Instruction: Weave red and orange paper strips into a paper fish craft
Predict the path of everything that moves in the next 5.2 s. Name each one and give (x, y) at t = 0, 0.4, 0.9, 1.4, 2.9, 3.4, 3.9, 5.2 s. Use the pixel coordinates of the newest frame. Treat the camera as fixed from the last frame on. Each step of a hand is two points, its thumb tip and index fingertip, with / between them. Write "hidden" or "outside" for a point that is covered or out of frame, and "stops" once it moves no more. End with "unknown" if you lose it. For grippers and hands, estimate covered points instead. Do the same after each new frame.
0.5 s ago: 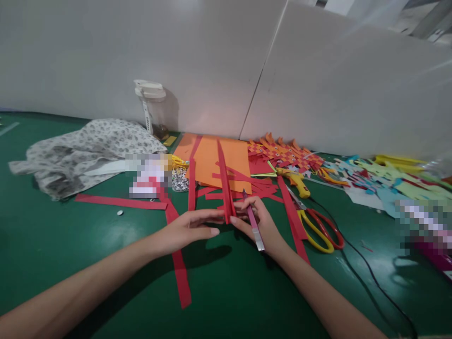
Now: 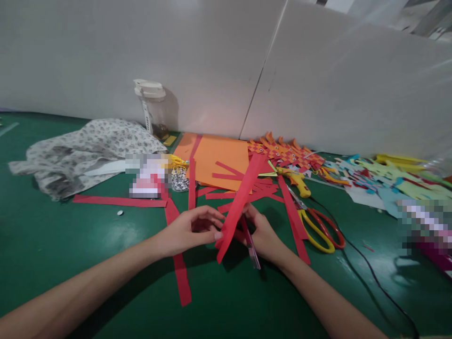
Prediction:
folded red paper: (239, 205) (234, 187) (223, 204) (221, 206) (222, 218) (224, 212) (228, 203) (227, 218)
pink craft knife: (250, 242) (256, 226) (264, 218) (256, 219) (246, 228) (246, 228) (261, 213) (269, 232)
left hand: (222, 235)/(225, 222) (219, 223)/(221, 212) (206, 203)/(201, 197) (206, 205)/(203, 197) (217, 229)/(221, 212) (210, 216)/(211, 215) (205, 208)/(207, 207) (209, 220)/(215, 213)
right hand: (227, 232)/(235, 221) (243, 220)/(250, 210) (258, 207)/(264, 202) (239, 216)/(251, 211) (233, 220)/(239, 222) (242, 217)/(238, 220) (257, 204)/(257, 202) (244, 219)/(243, 221)

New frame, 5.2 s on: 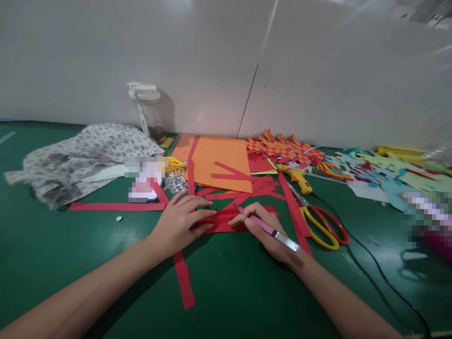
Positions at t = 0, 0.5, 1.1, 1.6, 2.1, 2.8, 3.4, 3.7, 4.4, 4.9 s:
folded red paper: (227, 219) (228, 206) (230, 187) (235, 214) (231, 217) (230, 219) (233, 216) (230, 219) (235, 220) (235, 210)
pink craft knife: (271, 232) (296, 215) (288, 193) (284, 199) (263, 219) (256, 232) (244, 248) (267, 240) (284, 223) (296, 214)
left hand: (209, 222)/(216, 214) (205, 211)/(206, 211) (199, 199)/(200, 199) (207, 220)/(206, 222) (208, 220)/(210, 219) (206, 229)/(218, 228) (199, 234)/(216, 234) (200, 240)/(219, 236) (204, 235)/(201, 239) (207, 220)/(208, 219)
right hand: (245, 219)/(245, 222) (270, 197)/(265, 203) (305, 188)/(287, 183) (267, 193)/(271, 190) (249, 216)/(253, 219) (255, 224)/(248, 228) (237, 244)/(217, 236) (259, 233)/(245, 228) (276, 217)/(274, 218) (281, 199)/(278, 196)

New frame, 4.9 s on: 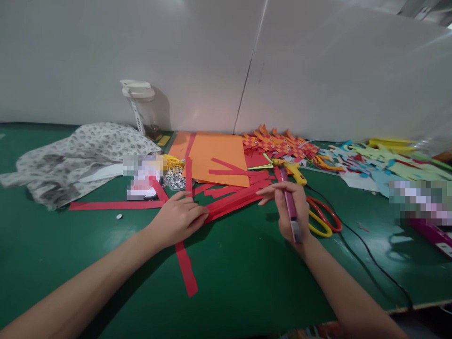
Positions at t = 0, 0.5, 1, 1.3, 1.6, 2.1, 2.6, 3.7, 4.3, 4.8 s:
folded red paper: (232, 203) (230, 211) (227, 212) (227, 213) (230, 211) stops
pink craft knife: (290, 204) (275, 195) (251, 205) (251, 203) (271, 192) (292, 185) (260, 197) (295, 185) (254, 201) (275, 191)
right hand: (276, 191)/(273, 188) (257, 194)/(257, 196) (234, 208)/(239, 210) (236, 206)/(241, 208) (256, 195)/(263, 198) (279, 185)/(287, 189) (247, 202)/(252, 200) (283, 183)/(293, 187) (241, 207)/(246, 206) (263, 193)/(269, 195)

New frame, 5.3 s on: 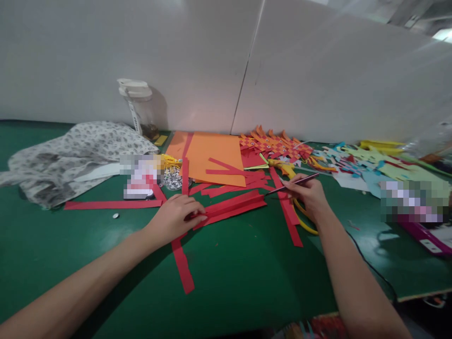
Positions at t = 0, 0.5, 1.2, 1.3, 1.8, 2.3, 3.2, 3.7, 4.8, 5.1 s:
folded red paper: (229, 208) (224, 210) (227, 208) (228, 208) (229, 207) (219, 213) stops
pink craft knife: (294, 183) (246, 201) (274, 188) (280, 186) (306, 178) (246, 204) (250, 203) (247, 208) (252, 203) (250, 205)
right hand: (283, 183)/(291, 185) (234, 206)/(240, 206) (262, 189)/(269, 193) (269, 188)/(276, 191) (290, 174)/(293, 177) (229, 217)/(239, 213) (232, 209)/(240, 210) (229, 211)/(238, 217) (233, 206)/(245, 211) (232, 207)/(243, 212)

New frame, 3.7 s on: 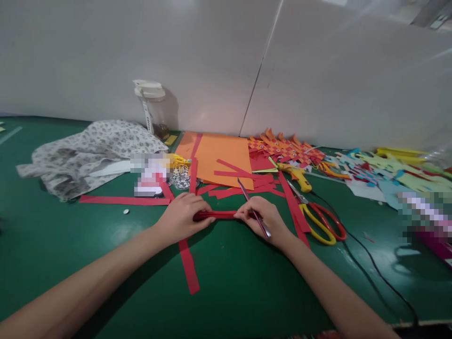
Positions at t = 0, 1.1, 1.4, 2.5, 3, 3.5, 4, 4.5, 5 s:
folded red paper: (224, 215) (226, 212) (225, 212) (226, 207) (227, 207) (221, 214) (225, 210) (232, 202) (230, 213)
pink craft knife: (255, 211) (261, 206) (259, 208) (263, 205) (265, 204) (253, 216) (262, 206) (271, 203) (261, 205)
left hand: (214, 217)/(209, 215) (213, 212)/(211, 213) (212, 212)/(210, 213) (209, 205)/(212, 200) (209, 202)/(210, 198) (217, 223)/(219, 209) (207, 207)/(213, 201) (204, 200)/(208, 188) (214, 215)/(217, 212)
right hand: (236, 213)/(245, 219) (241, 208)/(253, 214) (240, 209)/(252, 215) (244, 204)/(255, 214) (245, 203)/(256, 211) (234, 214)/(244, 227) (244, 204)/(256, 216) (252, 201)/(261, 211) (245, 214)/(249, 212)

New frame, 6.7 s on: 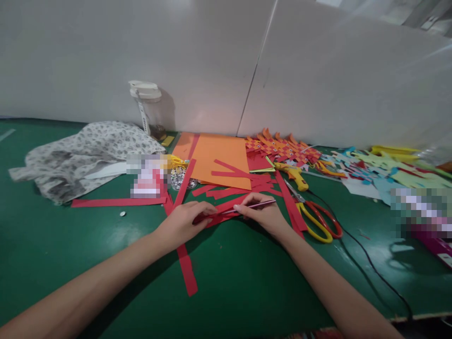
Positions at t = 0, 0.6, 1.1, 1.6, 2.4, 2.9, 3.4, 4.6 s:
pink craft knife: (251, 207) (287, 193) (304, 190) (294, 190) (284, 181) (286, 180) hidden (277, 186)
right hand: (235, 207)/(242, 209) (271, 194)/(276, 196) (283, 190)/(291, 193) (275, 190)/(282, 193) (275, 179)/(278, 182) (274, 178)/(279, 182) unknown

